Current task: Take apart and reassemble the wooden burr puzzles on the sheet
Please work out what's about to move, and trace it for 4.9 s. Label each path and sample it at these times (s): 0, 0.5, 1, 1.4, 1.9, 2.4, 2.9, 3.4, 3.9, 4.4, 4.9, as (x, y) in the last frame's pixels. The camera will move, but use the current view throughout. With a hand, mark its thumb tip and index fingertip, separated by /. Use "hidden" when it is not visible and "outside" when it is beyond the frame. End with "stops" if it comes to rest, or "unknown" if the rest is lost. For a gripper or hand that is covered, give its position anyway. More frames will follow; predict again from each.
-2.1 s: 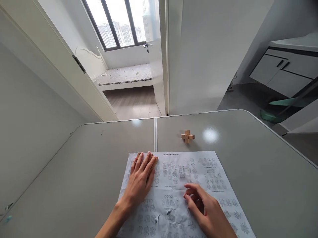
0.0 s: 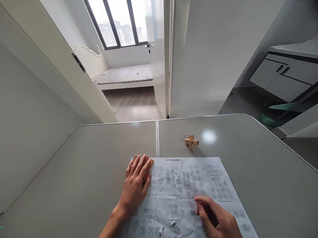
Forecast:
light wooden cross burr puzzle: (191, 141) (191, 141) (191, 141) (191, 141) (190, 142) (190, 143) (188, 143) (187, 143) (186, 146) stops
left hand: (147, 174)/(151, 159) (147, 174)/(151, 159) (153, 174)/(157, 161) (169, 165)/(171, 170) (175, 171)/(175, 176) (177, 172)/(177, 177) (177, 172)/(177, 178) stops
right hand: (198, 206)/(193, 204) (196, 204)/(193, 203) (195, 184)/(193, 180) (192, 146)/(197, 142) (192, 147)/(199, 140) (191, 148)/(195, 143) (189, 148)/(193, 145) (186, 151)/(189, 143) (185, 151)/(188, 145) (185, 151)/(186, 146) (184, 152)/(187, 149)

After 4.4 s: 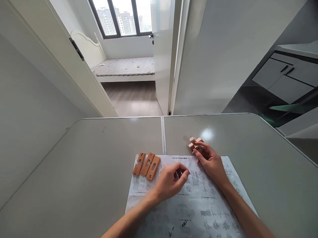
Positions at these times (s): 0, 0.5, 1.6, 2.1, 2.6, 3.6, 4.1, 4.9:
light wooden cross burr puzzle: (195, 143) (196, 144) (191, 160) (185, 168) (183, 166) (181, 167) (184, 172) (180, 168)
left hand: (189, 173)/(189, 178) (189, 173)/(189, 178) (188, 170)/(179, 156) (196, 181)/(188, 162) (193, 178)/(184, 157) (193, 176)/(185, 162) (196, 182)/(188, 166) (193, 174)/(185, 163)
right hand: (194, 149)/(194, 144) (194, 149)/(196, 146) (198, 159)/(199, 162) (191, 166)/(187, 163) (188, 166)/(182, 167) (190, 163)/(186, 165) (191, 163)/(186, 177) (187, 164)/(186, 179)

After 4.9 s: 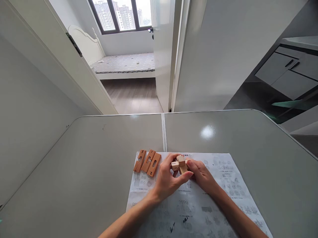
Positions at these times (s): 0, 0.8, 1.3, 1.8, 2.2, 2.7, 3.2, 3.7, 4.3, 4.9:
light wooden cross burr puzzle: (180, 165) (181, 166) (182, 168) (180, 166) (180, 167) (174, 162) (176, 161) (181, 168) stops
left hand: (193, 171)/(185, 159) (194, 175)/(184, 158) (195, 177)/(183, 161) (194, 173)/(183, 161) (196, 177)/(184, 160) (164, 152)/(182, 164) (169, 152)/(183, 166) (180, 160)/(182, 172) (184, 166)/(183, 171) (184, 166)/(186, 170)
right hand: (187, 160)/(186, 175) (186, 160)/(185, 173) (185, 161)/(184, 173) (186, 161)/(181, 176) (186, 161)/(185, 175) (187, 160)/(190, 176) (186, 163)/(186, 168) (182, 172)/(191, 179) (188, 168)/(194, 178) (187, 168)/(196, 180)

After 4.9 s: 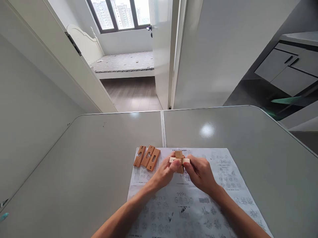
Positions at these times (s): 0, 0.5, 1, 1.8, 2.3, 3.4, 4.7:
light wooden cross burr puzzle: (179, 161) (178, 160) (176, 159) (178, 161) (180, 161) (181, 160) (181, 153)
left hand: (180, 159)/(183, 164) (179, 158)/(182, 162) (181, 161)/(182, 157) (188, 171)/(178, 153) (193, 173)/(181, 152) (191, 169)/(182, 150) (177, 152)/(177, 159)
right hand: (184, 162)/(193, 172) (183, 160)/(192, 171) (183, 159)/(188, 173) (184, 156)/(182, 170) (185, 153)/(179, 165) (185, 154)/(177, 162) (185, 152)/(186, 167)

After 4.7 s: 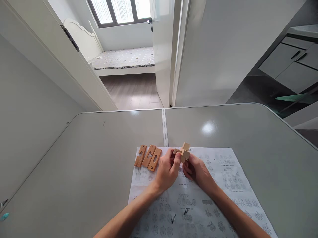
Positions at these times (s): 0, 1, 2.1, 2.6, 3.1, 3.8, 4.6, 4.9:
left hand: (180, 152)/(180, 160) (181, 155)/(178, 163) (183, 160)/(176, 166) (181, 157)/(178, 162) (187, 162)/(184, 150) (188, 170)/(185, 148) stops
right hand: (188, 153)/(189, 168) (186, 155)/(188, 168) (186, 158)/(190, 173) (186, 156)/(189, 171) (181, 162)/(182, 173) stops

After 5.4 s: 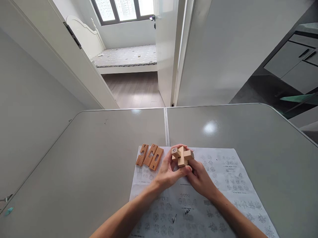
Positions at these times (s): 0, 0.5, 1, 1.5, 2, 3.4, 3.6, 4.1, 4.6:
light wooden cross burr puzzle: (182, 157) (186, 159) (192, 156) (190, 159) (190, 159) (198, 171) (198, 168) (195, 161) (196, 165)
left hand: (191, 169)/(186, 148) (198, 175)/(190, 147) (186, 159)/(182, 166) (186, 162)/(180, 170) (186, 162)/(180, 171) (203, 184)/(194, 158) (199, 173)/(194, 158) (190, 160)/(190, 155) (190, 159)/(189, 162)
right hand: (182, 164)/(182, 170) (183, 166)/(183, 174) (189, 165)/(188, 177) (186, 166)/(189, 177) (185, 168)/(187, 176) (196, 171)/(188, 163) (198, 167)/(192, 160) (200, 161)/(196, 156) (200, 161)/(195, 161)

